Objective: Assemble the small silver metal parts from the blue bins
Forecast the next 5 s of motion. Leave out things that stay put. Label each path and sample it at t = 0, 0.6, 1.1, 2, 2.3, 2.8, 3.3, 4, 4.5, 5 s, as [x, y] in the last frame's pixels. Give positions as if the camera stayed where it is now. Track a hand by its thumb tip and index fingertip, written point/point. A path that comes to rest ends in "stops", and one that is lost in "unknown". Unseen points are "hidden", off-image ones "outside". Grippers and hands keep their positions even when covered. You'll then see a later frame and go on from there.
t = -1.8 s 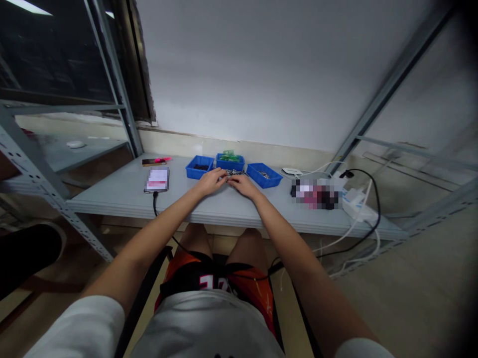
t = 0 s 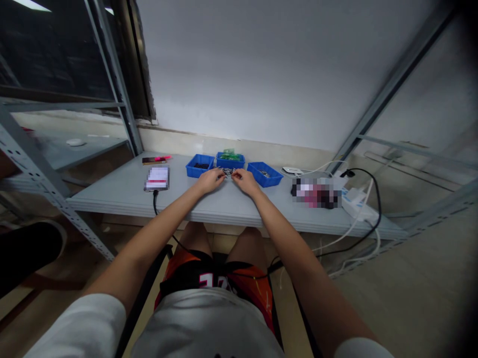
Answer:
right hand: [233, 177]/[231, 177] [231, 178]/[228, 179] [234, 178]/[231, 174] [243, 173]/[240, 168] [236, 180]/[232, 182] [231, 182]/[227, 183] [228, 181]/[224, 176] [227, 179]/[224, 179] [225, 177]/[227, 185] [226, 180]/[226, 185]

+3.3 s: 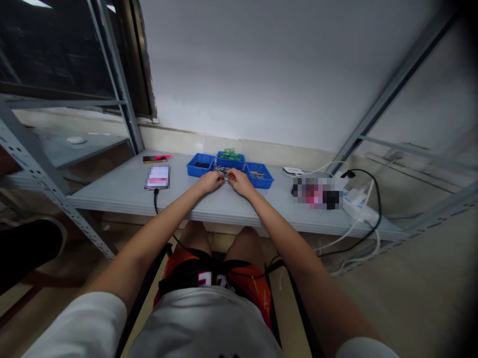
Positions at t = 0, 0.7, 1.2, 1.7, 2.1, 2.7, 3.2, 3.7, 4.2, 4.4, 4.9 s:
left hand: [223, 182]/[225, 181] [226, 176]/[229, 176] [225, 179]/[226, 180] [227, 181]/[227, 181] [224, 183]/[226, 184] [227, 180]/[228, 180] [226, 178]/[228, 177] [225, 180]/[227, 179] [225, 180]/[226, 180] [225, 181]/[226, 181] [218, 170]/[218, 170]

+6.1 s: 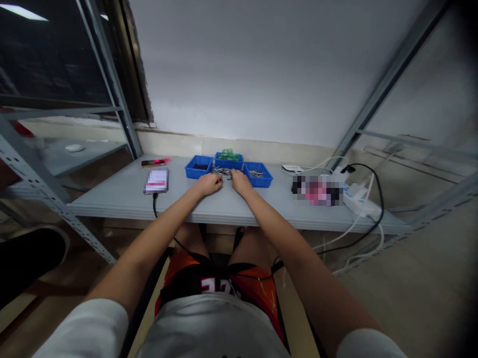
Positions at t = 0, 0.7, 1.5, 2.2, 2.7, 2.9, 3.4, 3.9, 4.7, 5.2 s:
right hand: [235, 177]/[229, 175] [225, 178]/[225, 175] [226, 178]/[223, 179] [222, 176]/[225, 182] [224, 178]/[223, 182] [224, 177]/[224, 182] [224, 176]/[224, 178] [223, 181]/[220, 180] [226, 174]/[226, 175] [224, 179]/[222, 178]

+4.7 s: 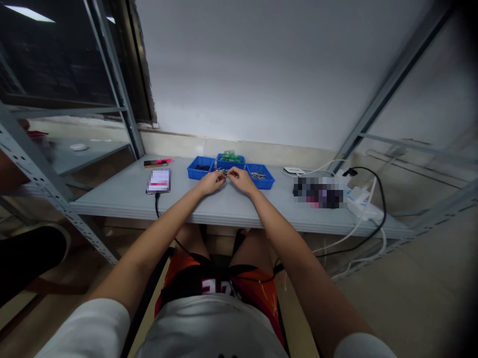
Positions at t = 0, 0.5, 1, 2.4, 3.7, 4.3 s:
left hand: [224, 181]/[225, 182] [226, 178]/[228, 177] [227, 179]/[228, 178] [224, 175]/[225, 173] [210, 164]/[211, 164] [212, 168]/[215, 162]
right hand: [228, 175]/[228, 176] [226, 180]/[224, 180] [225, 181]/[221, 179] [229, 175]/[228, 175] [230, 183]/[227, 183] [217, 185]/[216, 182]

